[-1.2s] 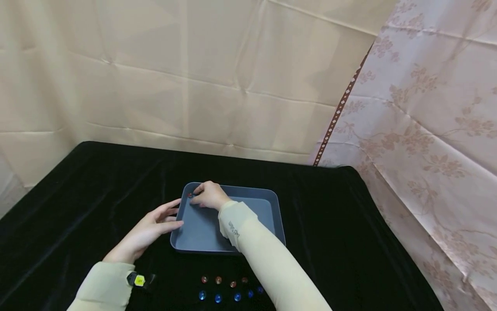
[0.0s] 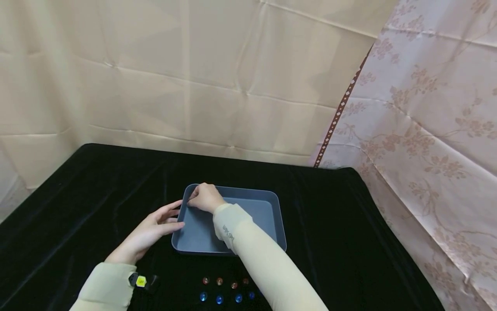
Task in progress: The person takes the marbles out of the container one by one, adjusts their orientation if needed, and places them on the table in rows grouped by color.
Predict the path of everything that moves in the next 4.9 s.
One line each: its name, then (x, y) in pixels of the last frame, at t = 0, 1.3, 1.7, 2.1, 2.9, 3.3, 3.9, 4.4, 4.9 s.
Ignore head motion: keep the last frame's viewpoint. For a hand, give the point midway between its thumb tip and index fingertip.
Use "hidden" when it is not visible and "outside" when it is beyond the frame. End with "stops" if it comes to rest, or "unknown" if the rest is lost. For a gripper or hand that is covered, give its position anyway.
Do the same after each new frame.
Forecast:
reddish-brown glass marble: hidden hidden hidden (209, 195) (226, 200) (231, 211) (234, 229) (238, 244) (244, 256)
right hand: (190, 203) (203, 194) (206, 195) (209, 198) (225, 203) (230, 213) (234, 232) (238, 246) (242, 259)

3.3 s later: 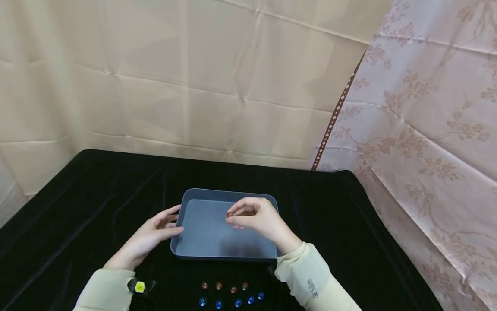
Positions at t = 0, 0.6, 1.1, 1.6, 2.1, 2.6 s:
reddish-brown glass marble: (230, 214) (233, 233) (238, 247) (243, 259) (249, 268) hidden
right hand: (228, 216) (233, 235) (237, 250) (241, 262) (248, 271) unknown

